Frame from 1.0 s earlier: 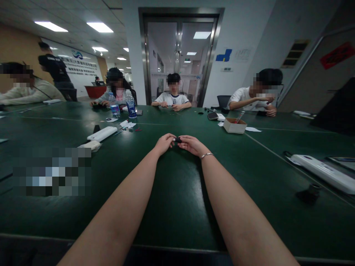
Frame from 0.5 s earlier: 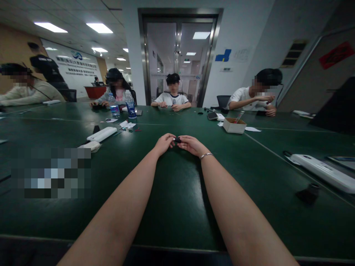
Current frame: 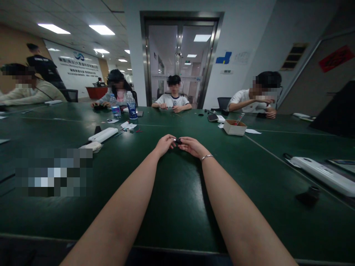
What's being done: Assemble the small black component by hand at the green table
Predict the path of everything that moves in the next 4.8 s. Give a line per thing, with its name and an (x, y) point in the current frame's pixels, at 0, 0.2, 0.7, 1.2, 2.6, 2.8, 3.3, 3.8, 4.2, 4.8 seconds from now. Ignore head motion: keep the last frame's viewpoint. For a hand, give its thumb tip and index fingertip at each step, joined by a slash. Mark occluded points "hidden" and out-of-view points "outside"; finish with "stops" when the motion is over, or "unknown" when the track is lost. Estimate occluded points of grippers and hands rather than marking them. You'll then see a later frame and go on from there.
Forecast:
small black plastic component: (177, 143) (176, 143) (173, 150) (109, 176) (59, 187) (62, 186) (67, 194) stops
small black plastic component: (309, 197) (309, 197) (309, 197) (309, 197) (218, 165) (193, 153) (182, 151) (182, 148) (178, 149) (178, 152)
left hand: (174, 139)/(176, 139) (175, 139)/(176, 140) (173, 145)/(170, 146) (119, 178)/(120, 175) (73, 184)/(66, 184) (72, 183)/(66, 185) (124, 167)/(118, 149) (184, 148)/(184, 145) (179, 155)/(182, 145) (177, 153)/(177, 152)
right hand: (181, 141)/(180, 139) (179, 144)/(180, 140) (174, 153)/(171, 151) (230, 226)/(216, 200) (218, 168)/(214, 165) (190, 155)/(190, 154) (177, 152)/(178, 152) (176, 156)/(176, 154) (174, 157)/(176, 155) (179, 156)/(178, 151)

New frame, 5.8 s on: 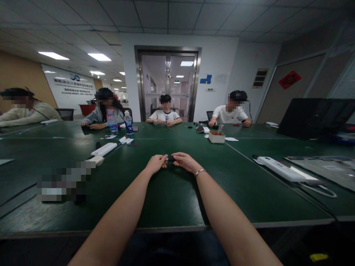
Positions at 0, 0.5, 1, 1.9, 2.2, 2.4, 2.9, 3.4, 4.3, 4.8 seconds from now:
left hand: (168, 155)/(167, 163) (167, 154)/(166, 164) (167, 157)/(167, 160) (168, 157)/(168, 154) (167, 158)/(167, 155) (166, 157)/(167, 156) stops

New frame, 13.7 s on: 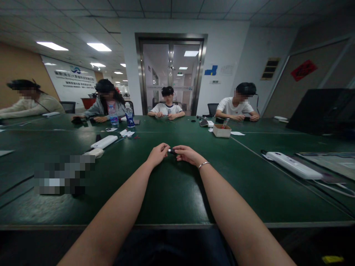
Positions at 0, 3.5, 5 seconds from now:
small black plastic component: (78, 191) (74, 184) hidden
small black plastic component: (172, 151) (269, 185) (269, 184)
left hand: (169, 147)/(170, 149) (83, 178)/(82, 180) (174, 149)/(171, 145)
right hand: (174, 152)/(173, 149) (267, 186)/(260, 179) (256, 156)/(265, 143)

